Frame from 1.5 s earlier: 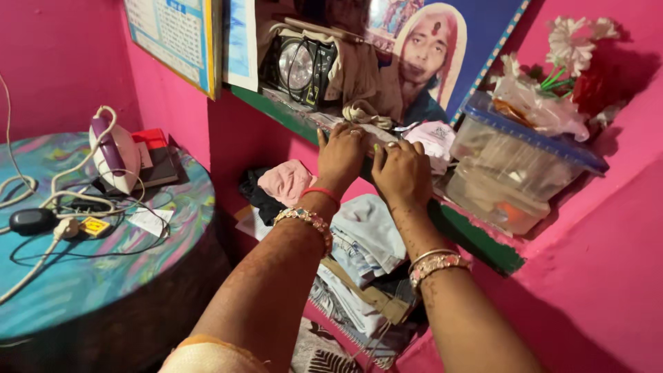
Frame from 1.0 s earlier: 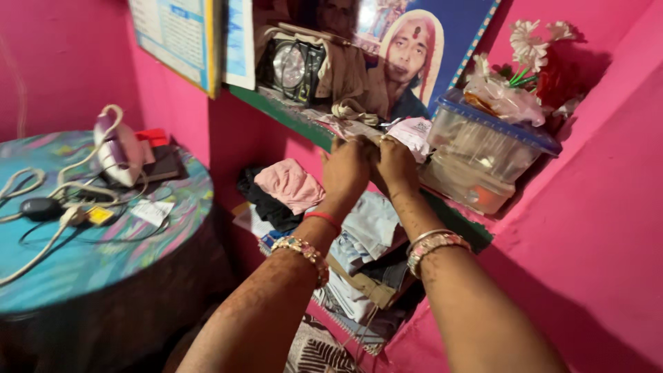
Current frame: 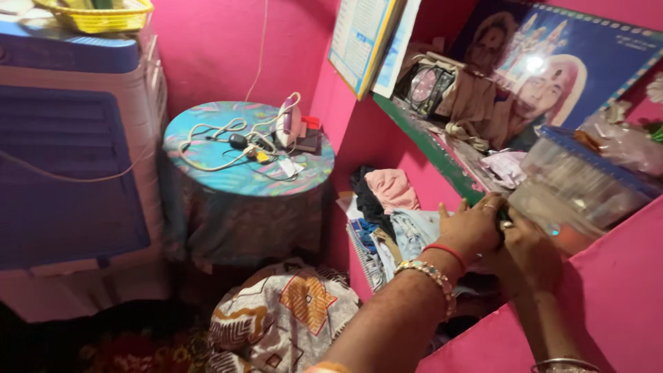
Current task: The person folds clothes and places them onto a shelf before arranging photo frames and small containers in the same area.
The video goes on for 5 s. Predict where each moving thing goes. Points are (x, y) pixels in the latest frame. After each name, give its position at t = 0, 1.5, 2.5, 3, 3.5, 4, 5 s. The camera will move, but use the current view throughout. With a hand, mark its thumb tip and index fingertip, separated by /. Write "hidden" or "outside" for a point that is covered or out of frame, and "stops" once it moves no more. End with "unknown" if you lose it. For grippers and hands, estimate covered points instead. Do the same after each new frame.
left hand: (496, 228)/(501, 200) (489, 215)/(496, 197) (644, 372)/(613, 327) outside outside outside outside
right hand: (495, 228)/(504, 207) (493, 214)/(494, 209) (571, 332)/(572, 307) outside outside outside outside

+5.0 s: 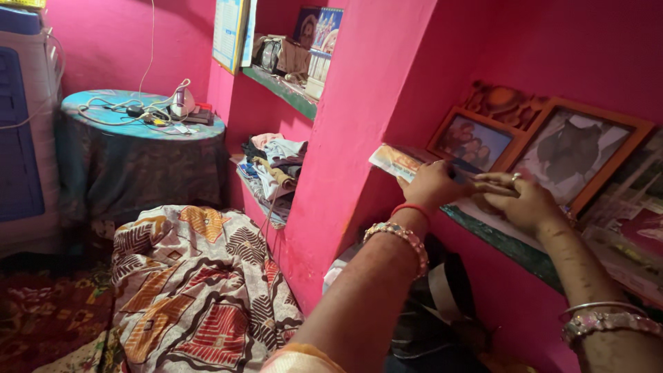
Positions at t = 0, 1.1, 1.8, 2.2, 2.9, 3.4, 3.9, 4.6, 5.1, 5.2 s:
reddish photo print: (491, 189) (509, 195) (506, 193) (509, 184) (501, 198) (509, 200) (503, 164) (506, 188) (496, 188) (497, 193)
left hand: (475, 188)/(453, 173) (502, 173)/(477, 168) (485, 202)/(491, 170) (481, 176)/(477, 171) (489, 187)/(473, 165) (499, 193)/(482, 171) (475, 124)/(465, 113) (480, 180)/(476, 173) (476, 174)/(474, 168) (466, 165)/(471, 159)
right hand: (486, 193)/(479, 179) (509, 195)/(520, 194) (514, 176)/(535, 167) (530, 192)/(533, 171) (527, 195)/(536, 193) (527, 185)/(525, 178) (540, 169)/(571, 175) (533, 183)/(556, 204) (512, 184)/(536, 186) (518, 178)/(543, 184)

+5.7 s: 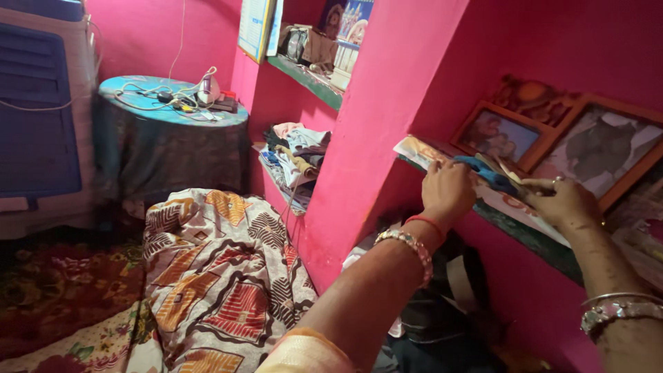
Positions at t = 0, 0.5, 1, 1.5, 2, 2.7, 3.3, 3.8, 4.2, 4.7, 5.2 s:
blue cloth: (481, 173) (459, 163) (463, 165) (482, 172) (502, 180) (519, 190) (517, 188) (520, 181) (515, 181) (494, 114) (497, 116)
flat yellow-green packet: (510, 174) (517, 185) (529, 174) (526, 175) (523, 176) (532, 177) (535, 177) (545, 172) (546, 162) (526, 184) (576, 215)
left hand: (470, 181)/(465, 174) (509, 197)/(487, 170) (509, 174)/(508, 171) (497, 171)/(480, 155) (511, 152)/(494, 145) (520, 174)/(498, 159) (519, 154)/(517, 154) (520, 160)/(523, 161) (508, 162)/(506, 164) (472, 104)/(477, 89) (494, 92)/(491, 95)
right hand: (518, 193)/(526, 190) (525, 199)/(533, 188) (561, 181)/(560, 183) (517, 203)/(543, 196) (533, 187)/(531, 183) (531, 195)/(546, 193) (553, 192)/(551, 190) (561, 191)/(559, 191) (569, 191)/(568, 192) (537, 217)/(558, 225) (540, 112)/(533, 116)

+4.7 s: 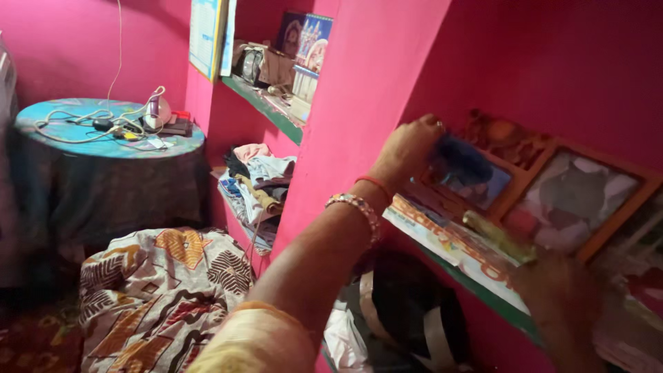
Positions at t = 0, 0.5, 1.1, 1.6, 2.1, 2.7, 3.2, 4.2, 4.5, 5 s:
blue cloth: (461, 161) (464, 176) (455, 215) (459, 230) (439, 272) (441, 245) (432, 213) (459, 217) (449, 227) (360, 199)
flat yellow-green packet: (499, 237) (555, 295) stops
left hand: (437, 150)/(441, 134) (460, 147)/(457, 152) (422, 162)/(436, 182) (400, 190)/(412, 189) (400, 187)/(395, 193) (429, 227)/(399, 184) (414, 229)/(395, 219) (398, 196)/(410, 218) (442, 216)/(428, 226) (353, 179)/(342, 194)
right hand: (513, 273)/(536, 281) (513, 183)/(505, 175) (478, 207)/(484, 194) (500, 203)/(506, 207) (480, 205)/(495, 208) (460, 218)/(473, 215) (473, 203)/(468, 198) (457, 220)/(451, 212) (442, 211)/(432, 212) (361, 181)/(362, 175)

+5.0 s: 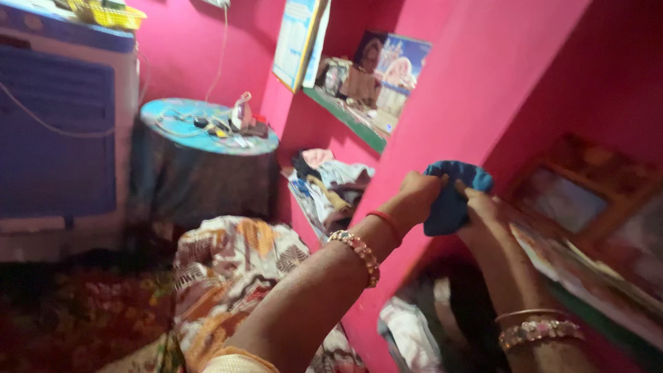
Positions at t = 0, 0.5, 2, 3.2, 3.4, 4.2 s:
blue cloth: (453, 195) (386, 130) (363, 97) (344, 82) (363, 94) (369, 107)
left hand: (449, 176)/(433, 189) (387, 109)/(382, 115) (361, 100)/(360, 99) (340, 85)/(334, 82) (359, 96)/(348, 95) (364, 113)/(365, 116)
right hand: (459, 178)/(459, 173) (405, 108)/(399, 109) (374, 90)/(381, 90) (361, 116)/(366, 112) (363, 118)/(365, 113) (357, 117)/(363, 115)

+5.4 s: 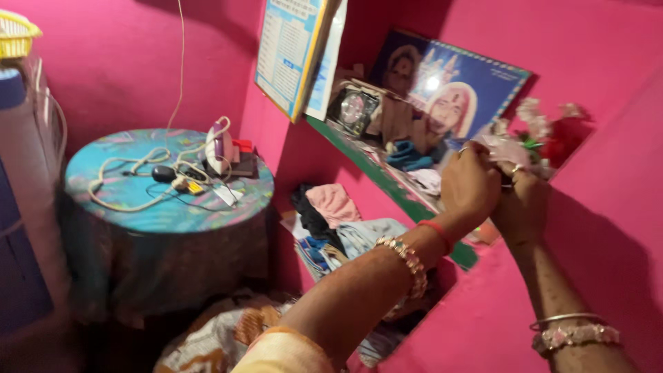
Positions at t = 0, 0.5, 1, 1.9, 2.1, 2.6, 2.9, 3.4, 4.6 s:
left hand: (487, 163)/(482, 151) (605, 254)/(587, 250) (632, 289)/(605, 275) outside outside outside outside outside outside
right hand: (484, 174)/(489, 163) (645, 265)/(627, 257) (637, 277)/(630, 265) outside outside outside outside outside outside

